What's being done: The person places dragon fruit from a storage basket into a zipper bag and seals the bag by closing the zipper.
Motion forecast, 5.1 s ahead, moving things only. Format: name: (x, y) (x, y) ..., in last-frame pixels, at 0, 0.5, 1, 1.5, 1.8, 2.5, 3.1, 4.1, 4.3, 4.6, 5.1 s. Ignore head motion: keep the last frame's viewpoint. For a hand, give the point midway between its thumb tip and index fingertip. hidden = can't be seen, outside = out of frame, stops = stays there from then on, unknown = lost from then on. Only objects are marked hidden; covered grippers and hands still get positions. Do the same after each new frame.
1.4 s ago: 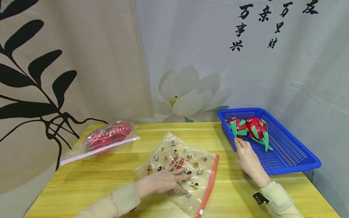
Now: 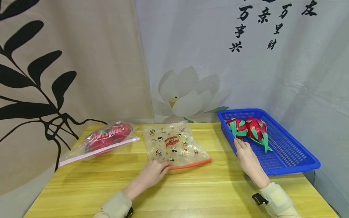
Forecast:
cartoon-print bag with red zipper: (174, 145) (174, 143) (173, 140) (177, 139) (177, 140) (179, 142) (179, 145) (180, 144) (181, 145) stops
left hand: (169, 165) (164, 159) (164, 151) (167, 148) (167, 143) (166, 132) (167, 128) (166, 125) (167, 127) (168, 129) (168, 130)
right hand: (233, 145) (232, 145) (203, 152) (184, 153) (183, 155) (180, 160) (179, 166) (183, 166) (183, 164) (210, 125) (229, 120)

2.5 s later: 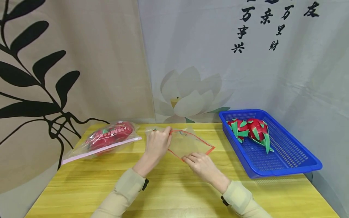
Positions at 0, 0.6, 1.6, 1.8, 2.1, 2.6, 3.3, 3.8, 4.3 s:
left hand: (167, 132) (169, 128) (168, 124) (169, 126) (170, 129) (170, 130) (170, 132) (167, 130) (166, 124)
right hand: (182, 160) (181, 165) (184, 166) (185, 164) (212, 125) (231, 120) (232, 125) (233, 126) (234, 122)

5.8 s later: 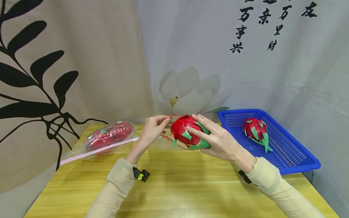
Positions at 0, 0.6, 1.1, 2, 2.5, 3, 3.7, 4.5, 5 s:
cartoon-print bag with red zipper: (169, 136) (173, 138) (177, 138) (173, 137) (173, 140) (175, 138) stops
red dragon fruit with green leaves: (189, 132) (185, 134) (183, 138) (184, 143) (176, 147) (176, 146) stops
left hand: (168, 119) (170, 119) (170, 117) (168, 118) (161, 113) (159, 116) (157, 119) (160, 128) (159, 130)
right hand: (190, 140) (184, 142) (184, 141) (185, 144) (190, 132) (193, 125) (247, 114) (252, 126) (246, 127)

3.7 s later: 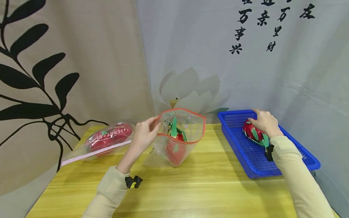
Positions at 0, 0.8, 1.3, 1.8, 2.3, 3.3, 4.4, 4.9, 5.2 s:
red dragon fruit with green leaves: (176, 146) (177, 145) (176, 145) (176, 145) (176, 145) (175, 145) (174, 146) (176, 151) (177, 154)
red dragon fruit with green leaves: (254, 131) (253, 131) (249, 131) (250, 128) (242, 111) (218, 111) (182, 112) (179, 127) (178, 133)
left hand: (157, 120) (161, 129) (159, 130) (158, 130) (157, 129) (156, 126) (156, 129) (156, 124) (157, 124)
right hand: (246, 115) (252, 127) (246, 127) (244, 123) (236, 111) (214, 117) (176, 121) (171, 137) (170, 141)

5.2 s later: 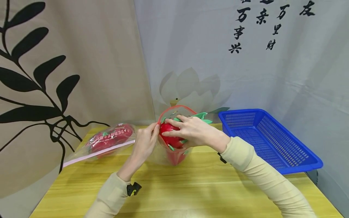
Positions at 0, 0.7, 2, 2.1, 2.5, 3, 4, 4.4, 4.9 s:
cartoon-print bag with red zipper: (172, 142) (177, 142) (182, 143) (181, 142) (181, 142) (182, 142) (182, 144) (183, 141) (179, 128)
red dragon fruit with green leaves: (176, 154) (174, 159) (186, 159) (187, 159) (186, 160) (190, 157) (188, 159) (189, 157) (184, 143)
red dragon fruit with green leaves: (176, 133) (177, 144) (178, 148) (177, 148) (175, 152) (177, 150) (175, 149) (174, 148) (171, 133)
left hand: (157, 125) (156, 125) (159, 125) (159, 125) (159, 126) (158, 127) (154, 134) (160, 130) (155, 117)
right hand: (169, 142) (177, 131) (205, 120) (203, 120) (200, 129) (203, 123) (210, 122) (204, 116) (203, 107)

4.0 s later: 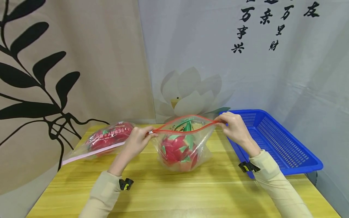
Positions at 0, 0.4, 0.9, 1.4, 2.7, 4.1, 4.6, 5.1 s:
cartoon-print bag with red zipper: (183, 144) (184, 141) (180, 128) (181, 135) (188, 148) (188, 149) stops
red dragon fruit with green leaves: (189, 159) (190, 158) (185, 143) (183, 125) (190, 136) stops
red dragon fruit with green leaves: (176, 148) (176, 148) (171, 133) (175, 141) (181, 151) stops
left hand: (155, 134) (161, 129) (156, 116) (157, 139) (168, 166) (160, 165) (158, 170) (157, 171)
right hand: (212, 123) (206, 116) (204, 107) (212, 129) (219, 160) (222, 162) (184, 167) (158, 171)

